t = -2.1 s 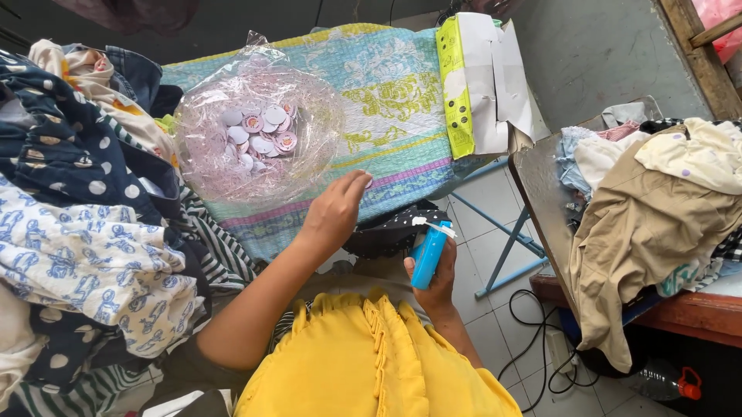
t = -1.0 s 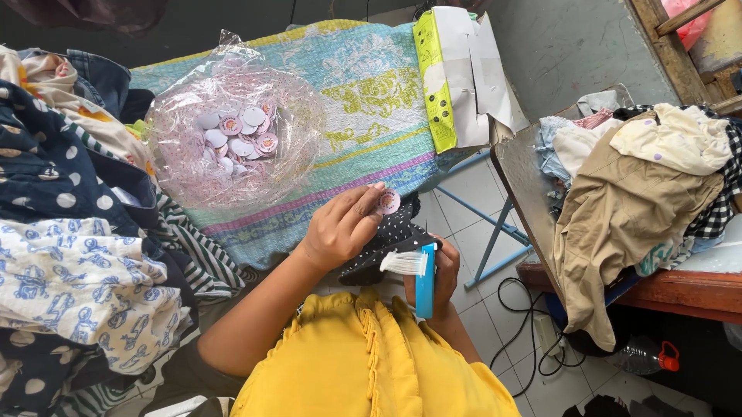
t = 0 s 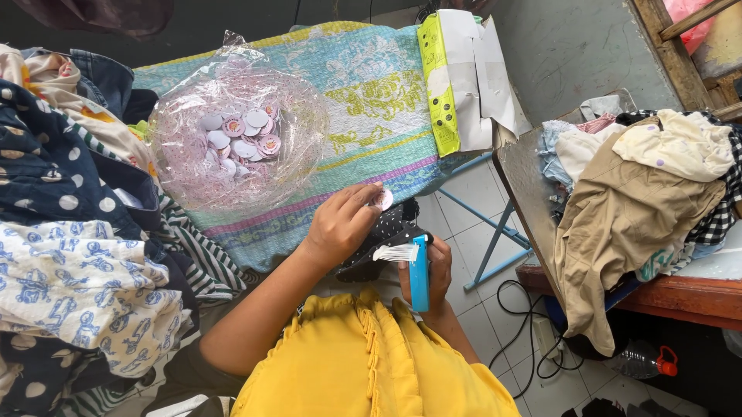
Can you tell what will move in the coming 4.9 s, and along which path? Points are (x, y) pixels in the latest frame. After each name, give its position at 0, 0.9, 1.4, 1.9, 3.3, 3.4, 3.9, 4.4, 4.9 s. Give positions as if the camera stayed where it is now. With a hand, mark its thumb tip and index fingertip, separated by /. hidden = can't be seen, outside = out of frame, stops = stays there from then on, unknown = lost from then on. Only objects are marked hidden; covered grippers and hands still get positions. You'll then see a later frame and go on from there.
blue tagging gun: (420, 272) (414, 270) (411, 270) (413, 269) (411, 262) (412, 262) (415, 257) (421, 244) (414, 240)
right hand: (402, 260)/(422, 246) (396, 257)/(416, 244) (392, 258)/(415, 243) (395, 260)/(413, 243) (393, 260)/(401, 241) (392, 260)/(401, 242) (395, 258)/(397, 242) (399, 248)/(397, 239) (393, 243)/(396, 234)

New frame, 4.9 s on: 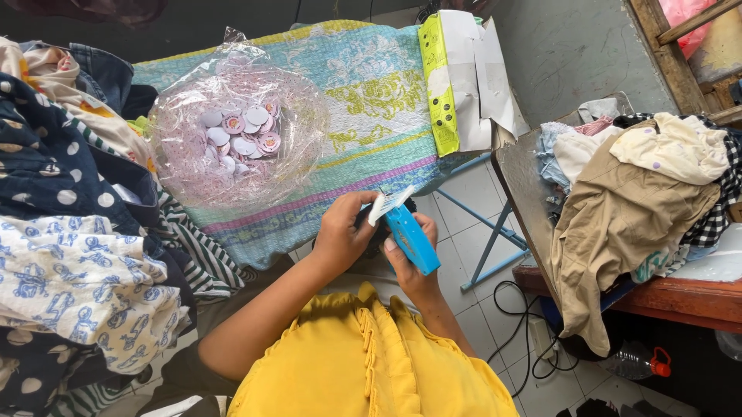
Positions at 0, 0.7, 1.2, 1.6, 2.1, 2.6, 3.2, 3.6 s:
blue tagging gun: (412, 240) (418, 241) (422, 241) (444, 202) (381, 112) (389, 128) stops
black garment with small white dots: (376, 234) (377, 234) (376, 222) (369, 223) (370, 229) (374, 236) (379, 227) (360, 256)
round paper tag: hidden hidden hidden hidden (371, 200) (383, 209) (395, 186) hidden
left hand: (373, 211)/(379, 197) (384, 204)/(390, 199) (376, 200)/(382, 191) (362, 193)/(372, 184) (358, 199)/(363, 204) (372, 208)/(374, 204) (368, 203)/(371, 198) (339, 290)/(321, 209)
right hand: (391, 243)/(394, 233) (395, 240)/(392, 243) (401, 252)/(399, 244) (417, 221)/(428, 188) (371, 140)/(398, 113) (386, 213)/(384, 202) (379, 230)/(395, 202) (382, 229)/(376, 214)

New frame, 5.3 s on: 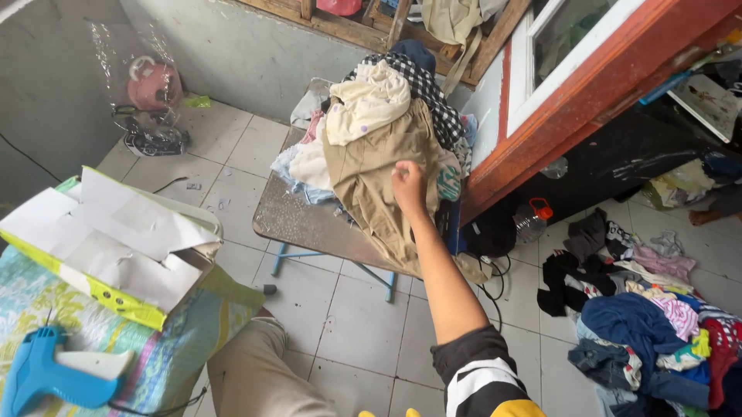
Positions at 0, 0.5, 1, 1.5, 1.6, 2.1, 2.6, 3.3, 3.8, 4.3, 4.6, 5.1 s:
cream garment with purple dots: (368, 102) (374, 115) (323, 235) (317, 231) (314, 223) (370, 199) (348, 231) stops
khaki pants: (383, 180) (383, 180) (383, 180) (386, 175) (399, 182) (458, 319) (363, 324) (306, 362) (294, 373) (276, 394) (297, 408) outside
small folding table with blue legs: (348, 203) (348, 203) (348, 203) (348, 203) (348, 203) (348, 203) (348, 203) (366, 210) (366, 222) (366, 221) (367, 221) (372, 219)
left hand: (136, 372)/(138, 340) (313, 337)/(311, 329) (339, 249)/(345, 246) (329, 234)/(326, 237) (332, 228)/(327, 229) (381, 216)/(370, 221) (386, 302)/(376, 283) (293, 327)/(298, 329) (278, 345)/(283, 344) (255, 363)/(263, 364) (292, 384)/(292, 384) outside
right hand: (394, 173)/(397, 166) (389, 143)/(393, 132) (347, 272)/(341, 266) (402, 186)/(412, 176) (432, 200)/(444, 191) (518, 293)/(514, 266) (374, 300)/(380, 285) (401, 260)/(399, 259) (398, 281)/(398, 277) (399, 280)/(397, 275) (398, 280)/(397, 272) (407, 276)/(402, 272)

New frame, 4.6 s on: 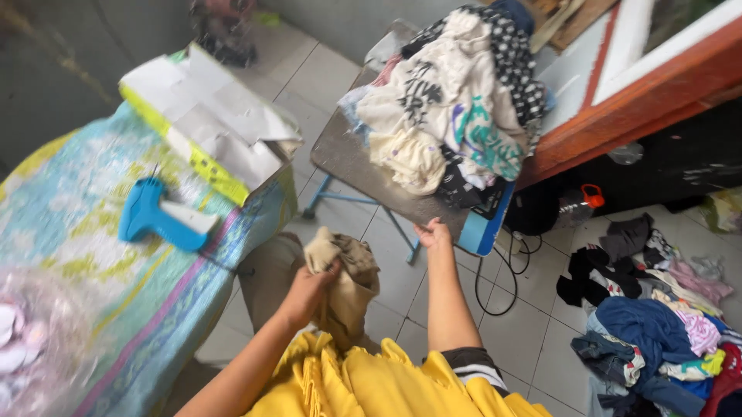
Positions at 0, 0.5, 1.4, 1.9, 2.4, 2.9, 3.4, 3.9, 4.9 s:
khaki pants: (344, 284) (349, 301) (364, 253) (289, 302) (250, 385) (264, 363) (234, 365) (210, 363) outside
left hand: (346, 261)/(342, 265) (371, 305)/(366, 299) (331, 273)/(322, 264) (213, 326)/(198, 316) (223, 393)/(218, 351) (219, 410)/(217, 380) (148, 394)/(145, 374) outside/(154, 400) outside
right hand: (435, 218)/(436, 211) (446, 216)/(442, 211) (410, 221)/(415, 207) (362, 230)/(367, 202) outside (298, 346)/(297, 303) (296, 287)/(274, 270) (256, 236)/(244, 220) outside/(95, 416)

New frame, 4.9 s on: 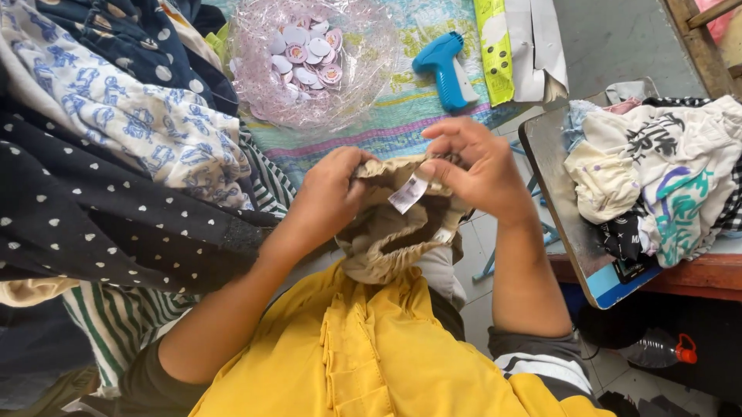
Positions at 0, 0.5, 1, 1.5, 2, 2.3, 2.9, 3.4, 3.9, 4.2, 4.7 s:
blue tagging gun: (446, 70) (446, 70) (446, 70) (441, 56) (533, 154) (447, 206) (438, 200) (454, 210) (476, 214) (475, 198) (457, 196)
khaki pants: (400, 218) (416, 202) (433, 180) (433, 176) (431, 181) (426, 181) (422, 186) (443, 189) (440, 193) (437, 196) (421, 196)
left hand: (365, 183)/(374, 168) (381, 144)/(390, 151) (420, 149)/(419, 132) (425, 144)/(425, 126) (418, 144)/(416, 128) (418, 147)/(415, 130) (424, 155)/(424, 138) (446, 164)/(458, 157) (455, 174)/(477, 152) (457, 166)/(482, 133) (295, 95)/(291, 68)
right hand: (419, 171)/(421, 135) (454, 133)/(445, 134) (460, 105)/(457, 108) (430, 79)/(460, 59) (510, 184)/(493, 146) (435, 222)/(439, 194) (428, 211)/(441, 183) (434, 205)/(452, 182) (439, 206)/(448, 184) (440, 179)/(447, 161) (431, 173)/(448, 171)

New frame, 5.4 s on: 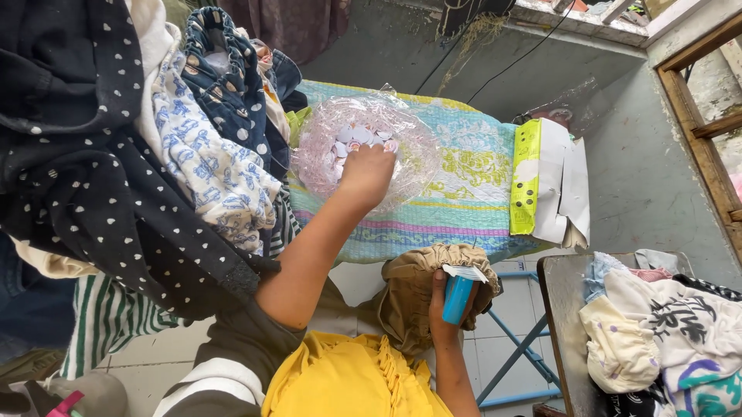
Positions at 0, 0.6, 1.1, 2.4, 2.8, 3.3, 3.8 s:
blue tagging gun: (457, 297) (462, 300) (461, 321) (480, 303) (478, 303) (475, 303) (535, 258)
khaki pants: (423, 292) (424, 292) (429, 294) (441, 293) (438, 296) (426, 289) (428, 288)
round paper tag: hidden (399, 159) (453, 232) hidden hidden hidden hidden
left hand: (376, 175)/(382, 169) (392, 172)/(398, 158) (447, 237)/(449, 232) (447, 281)/(465, 245) (448, 268)/(457, 254) (428, 246)/(431, 234) (426, 243)/(426, 229)
right hand: (440, 269)/(459, 264) (442, 274)/(461, 273) (438, 283)/(474, 277) (451, 288)/(453, 278) (453, 283)/(450, 282) (446, 301)/(440, 299) (498, 269)/(519, 238)

